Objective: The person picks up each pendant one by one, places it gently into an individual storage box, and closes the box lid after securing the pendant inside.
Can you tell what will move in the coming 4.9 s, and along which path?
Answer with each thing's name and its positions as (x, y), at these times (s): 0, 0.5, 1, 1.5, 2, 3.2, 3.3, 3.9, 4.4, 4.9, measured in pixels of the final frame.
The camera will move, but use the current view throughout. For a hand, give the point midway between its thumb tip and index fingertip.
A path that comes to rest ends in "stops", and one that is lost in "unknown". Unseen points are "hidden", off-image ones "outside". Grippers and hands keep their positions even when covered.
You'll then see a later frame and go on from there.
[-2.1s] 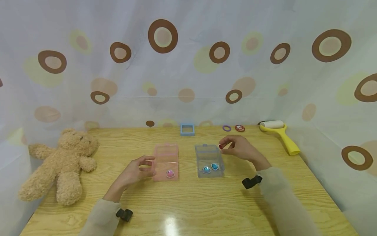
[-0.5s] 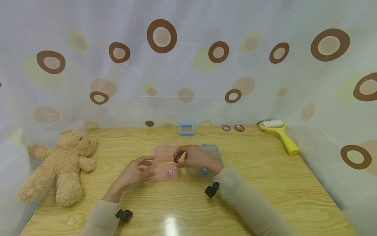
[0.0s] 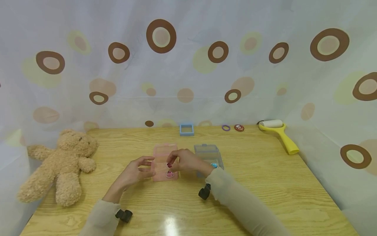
pink heart-shaped gem pendant: (169, 165) (168, 167) (167, 168) (162, 172) stops
right hand: (174, 165) (172, 167) (172, 167) (172, 165) (174, 157) (179, 150) (179, 150) (180, 147) (181, 140) (180, 141)

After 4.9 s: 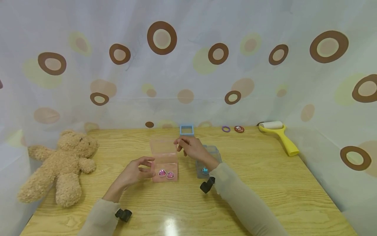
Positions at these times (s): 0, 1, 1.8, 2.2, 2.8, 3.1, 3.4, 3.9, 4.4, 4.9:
left hand: (161, 164) (159, 162) (158, 162) (157, 161) (158, 155) (167, 154) (179, 155) (196, 160) (201, 163) (203, 164)
right hand: (180, 141) (178, 161) (177, 164) (180, 161) (192, 148) (202, 143) (209, 141) (218, 142) (220, 145) (220, 147)

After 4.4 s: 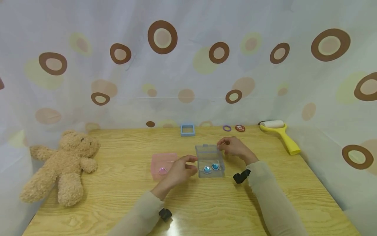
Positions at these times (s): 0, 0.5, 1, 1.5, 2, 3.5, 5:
right hand: (221, 145) (221, 146) (221, 146) (221, 140) (222, 140) (227, 146) (224, 158)

